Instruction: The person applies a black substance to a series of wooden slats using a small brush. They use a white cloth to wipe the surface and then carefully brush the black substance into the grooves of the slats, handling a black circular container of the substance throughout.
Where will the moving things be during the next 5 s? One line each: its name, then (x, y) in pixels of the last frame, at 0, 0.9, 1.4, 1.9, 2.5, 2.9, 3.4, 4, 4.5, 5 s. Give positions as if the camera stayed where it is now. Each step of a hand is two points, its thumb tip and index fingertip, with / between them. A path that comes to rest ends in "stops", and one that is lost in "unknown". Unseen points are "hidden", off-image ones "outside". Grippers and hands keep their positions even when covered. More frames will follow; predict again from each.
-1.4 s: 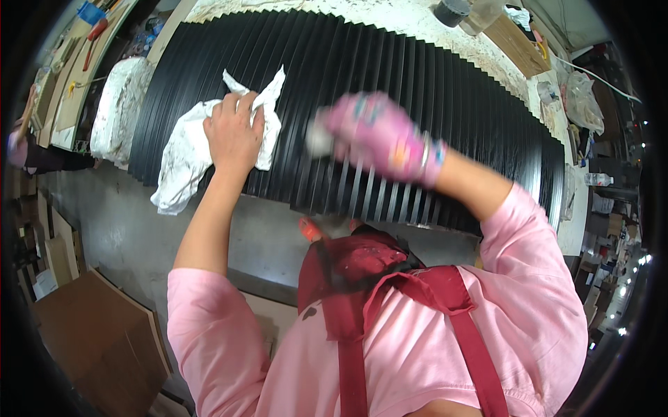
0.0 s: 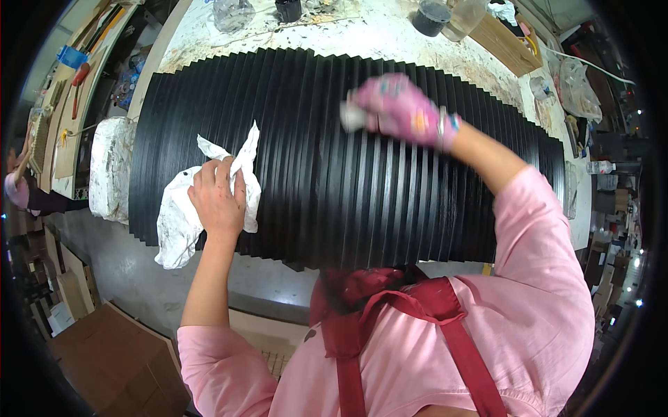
small pale applicator pad: (352, 117) (353, 128) (324, 91) (336, 169) (364, 263) (342, 292) (359, 248) (356, 256) (419, 205) (377, 177)
left hand: (234, 177)/(226, 161) (236, 172)/(227, 158) (238, 170)/(230, 155) (239, 167)/(230, 153) (238, 167)/(229, 154) (240, 164)/(230, 151) stops
right hand: (364, 123)/(355, 107) (367, 143)/(357, 123) (329, 106)/(323, 86) (353, 181)/(348, 173) (378, 256)/(364, 242) (355, 276)/(337, 265) (370, 265)/(362, 241) (384, 264)/(374, 245) (417, 224)/(416, 204) (390, 190)/(388, 175)

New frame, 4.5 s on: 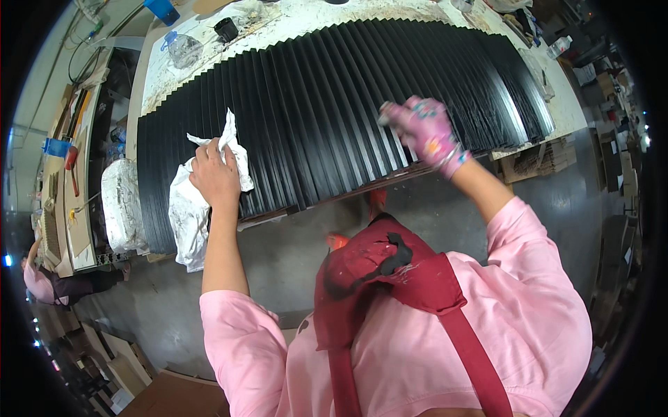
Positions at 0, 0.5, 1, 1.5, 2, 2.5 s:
white cloth: (195, 193) (196, 193) (198, 192) (197, 192) (174, 259) (242, 125)
small pale applicator pad: (384, 118) (336, 108) (354, 99) (378, 48) (359, 43) (313, 80)
left hand: (226, 149)/(216, 141) (226, 149)/(215, 141) (226, 151)/(215, 142) (226, 152)/(217, 143) (131, 252)/(131, 231) (252, 88)/(246, 75)
right hand: (392, 136)/(381, 118) (352, 114)/(344, 102) (367, 107)/(360, 95) (379, 62)/(371, 46) (370, 56)/(362, 36) (331, 74)/(323, 68)

